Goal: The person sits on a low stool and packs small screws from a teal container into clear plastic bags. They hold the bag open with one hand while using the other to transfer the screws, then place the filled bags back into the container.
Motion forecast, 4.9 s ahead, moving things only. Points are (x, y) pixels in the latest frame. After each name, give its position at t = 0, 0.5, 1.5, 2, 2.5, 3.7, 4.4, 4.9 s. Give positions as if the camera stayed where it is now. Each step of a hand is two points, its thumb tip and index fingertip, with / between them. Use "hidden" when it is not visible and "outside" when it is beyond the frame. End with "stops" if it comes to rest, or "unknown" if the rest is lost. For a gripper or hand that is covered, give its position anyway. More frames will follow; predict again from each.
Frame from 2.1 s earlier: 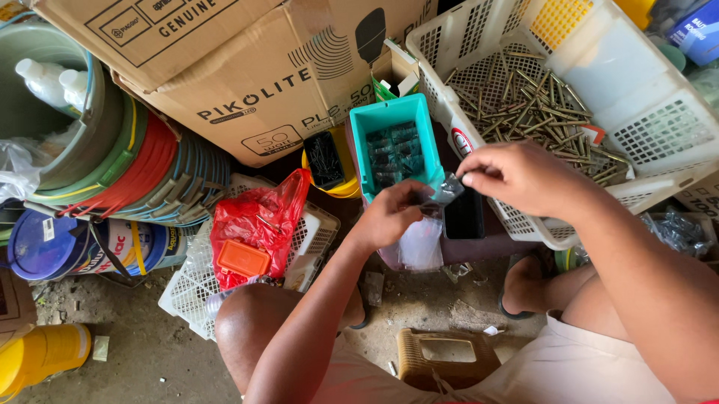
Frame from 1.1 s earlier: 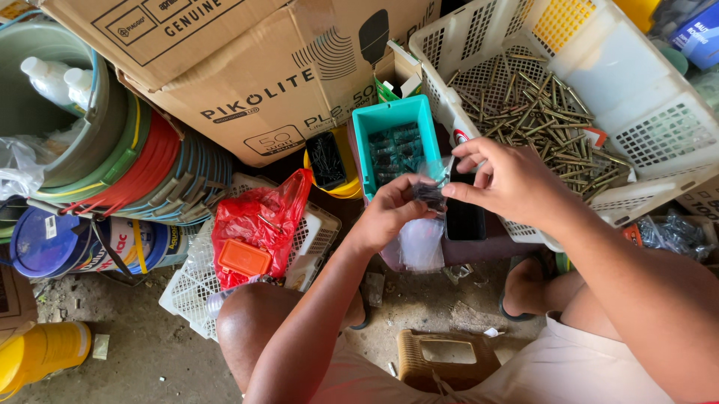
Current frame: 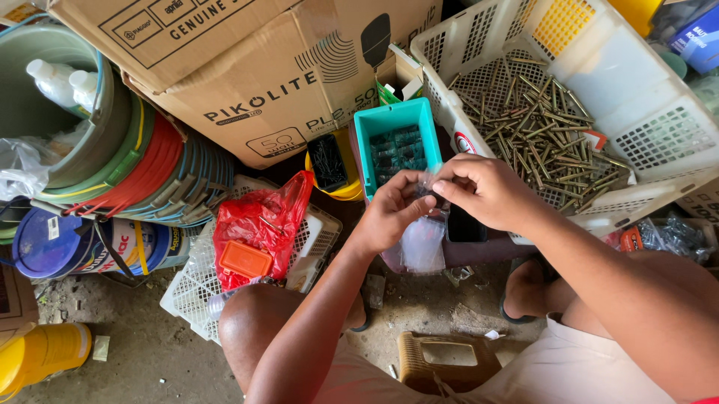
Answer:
left hand: (437, 201)/(436, 180) (424, 185)/(426, 176) (410, 178)/(420, 183) (420, 171)/(418, 168) (410, 179)/(405, 178) (408, 141)/(406, 135) unknown
right hand: (436, 182)/(434, 184) (440, 182)/(443, 175) (439, 176)/(439, 182) (450, 156)/(446, 157) (467, 168)/(464, 161) (475, 171)/(474, 164) (421, 254)/(426, 246) (425, 246)/(428, 241)

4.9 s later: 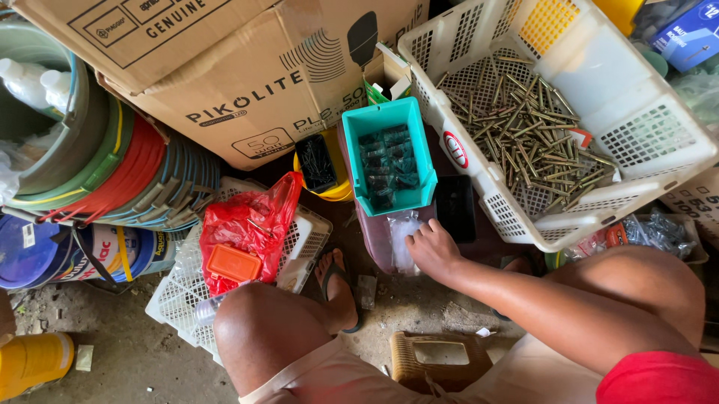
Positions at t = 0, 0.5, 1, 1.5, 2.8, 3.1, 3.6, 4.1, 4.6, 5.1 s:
small clear plastic bag: hidden hidden (392, 212) (411, 194) (408, 185) (404, 182) (400, 186) (403, 187) (414, 191) (416, 197)
left hand: (335, 103)/(334, 97) (339, 372)/(341, 379) (365, 213)/(369, 172) (405, 190)/(400, 192) (400, 177)/(412, 187) (397, 179)/(412, 181) (397, 181)/(406, 181) (394, 181)/(402, 180) (413, 190)/(409, 187) (414, 192)/(413, 191)
right hand: (414, 247)/(417, 243) (408, 228)/(411, 232) (398, 207)/(406, 219) (422, 174)/(409, 189) (441, 216)/(448, 220) (441, 213)/(448, 218) (442, 212)/(450, 226) (450, 190)/(446, 198) (436, 153)/(422, 143) (422, 157)/(411, 153)

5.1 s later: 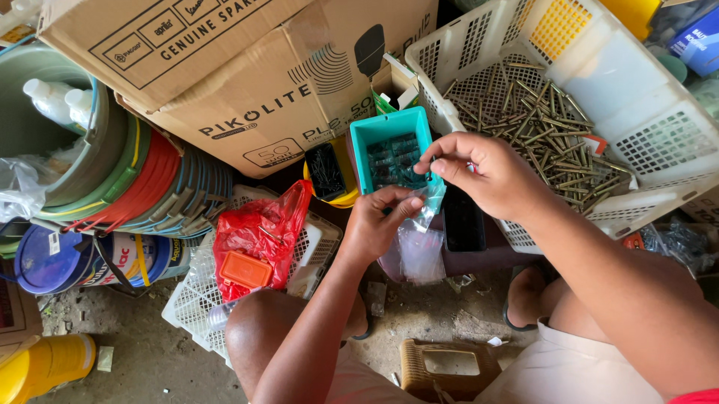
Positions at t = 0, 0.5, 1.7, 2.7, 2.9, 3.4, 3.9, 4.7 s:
left hand: (422, 200)/(421, 199) (424, 201)/(422, 199) (412, 186)/(423, 193) (404, 183)/(421, 178) (406, 198)/(419, 173) (411, 196)/(423, 183) (403, 189)/(422, 183) (421, 209)/(426, 187)
right hand: (429, 166)/(417, 162) (420, 184)/(415, 176) (428, 187)/(423, 181) (423, 194)/(421, 192) (431, 186)/(429, 183) (428, 188)/(426, 186) (424, 195)/(425, 186) (425, 192)/(420, 189)

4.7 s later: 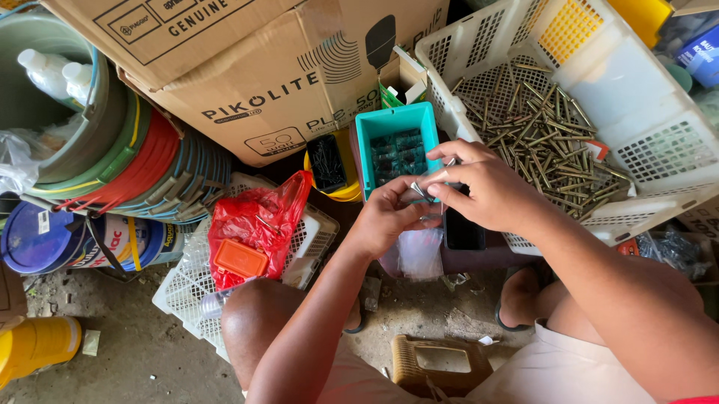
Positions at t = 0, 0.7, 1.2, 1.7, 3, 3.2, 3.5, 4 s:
small clear plastic bag: (425, 200) (430, 207) (429, 218) (430, 227) (406, 210) (404, 207) (398, 199) (371, 175)
left hand: (425, 205)/(432, 183) (413, 195)/(431, 193) (417, 196)/(440, 201) (441, 256)/(457, 234) (435, 219)/(432, 198) (435, 219)/(432, 197) (425, 206)/(422, 189) (396, 183)/(393, 174)
right hand: (432, 187)/(427, 185) (430, 211)/(433, 207) (425, 215)/(436, 219) (424, 232)/(434, 232) (459, 212)/(463, 227) (454, 212)/(459, 225) stops

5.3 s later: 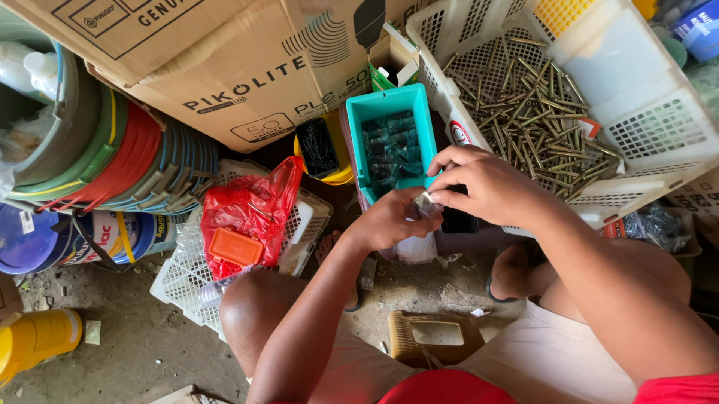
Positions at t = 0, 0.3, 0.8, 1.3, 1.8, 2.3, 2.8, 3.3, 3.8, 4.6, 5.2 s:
small clear plastic bag: (425, 206) (419, 198) (406, 197) (399, 179) (402, 178) (419, 196) (424, 199) (420, 203) (404, 216) (408, 183) (404, 179)
left hand: (438, 226)/(439, 215) (438, 216)/(438, 202) (429, 215)/(433, 195) (379, 155)/(415, 172) (382, 157)/(415, 175) (401, 167)/(433, 200) (409, 169)/(435, 201) (405, 166)/(442, 201) (370, 160)/(434, 206) (383, 157)/(430, 176) (376, 154)/(422, 172)
right hand: (434, 196)/(435, 194) (437, 162)/(432, 159) (449, 205)/(454, 216) (451, 203)/(456, 217) (447, 189)/(451, 195) (444, 165)/(436, 160) (441, 177)/(436, 173) (430, 185)/(425, 172) (439, 168)/(439, 167) (448, 203)/(456, 213) (451, 197)/(455, 212)

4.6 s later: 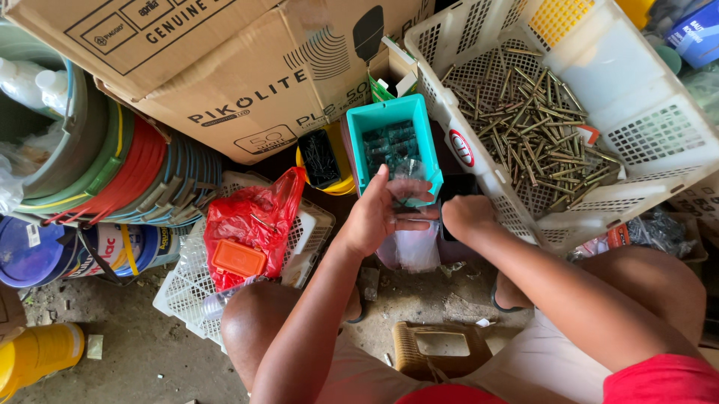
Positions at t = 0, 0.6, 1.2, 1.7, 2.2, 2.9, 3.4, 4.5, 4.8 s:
small clear plastic bag: (409, 191) (404, 187) (417, 195) (424, 208) (420, 202) (424, 170) (426, 170) (440, 185) (435, 182)
left hand: (383, 165)/(430, 184) (377, 163)/(423, 180) (394, 169)/(427, 196) (410, 174)/(439, 207) (400, 173)/(434, 177) (417, 192)/(424, 193) (410, 187)/(419, 176) (422, 199)/(432, 179) (421, 197)/(429, 177)
right hand: (449, 211)/(457, 221) (452, 205)/(457, 220) (456, 165)/(447, 156) (451, 190)/(434, 173) (434, 194)/(435, 193) (442, 181)/(437, 176) (443, 176)/(440, 153) (443, 183)/(439, 182) (449, 187)/(450, 178)

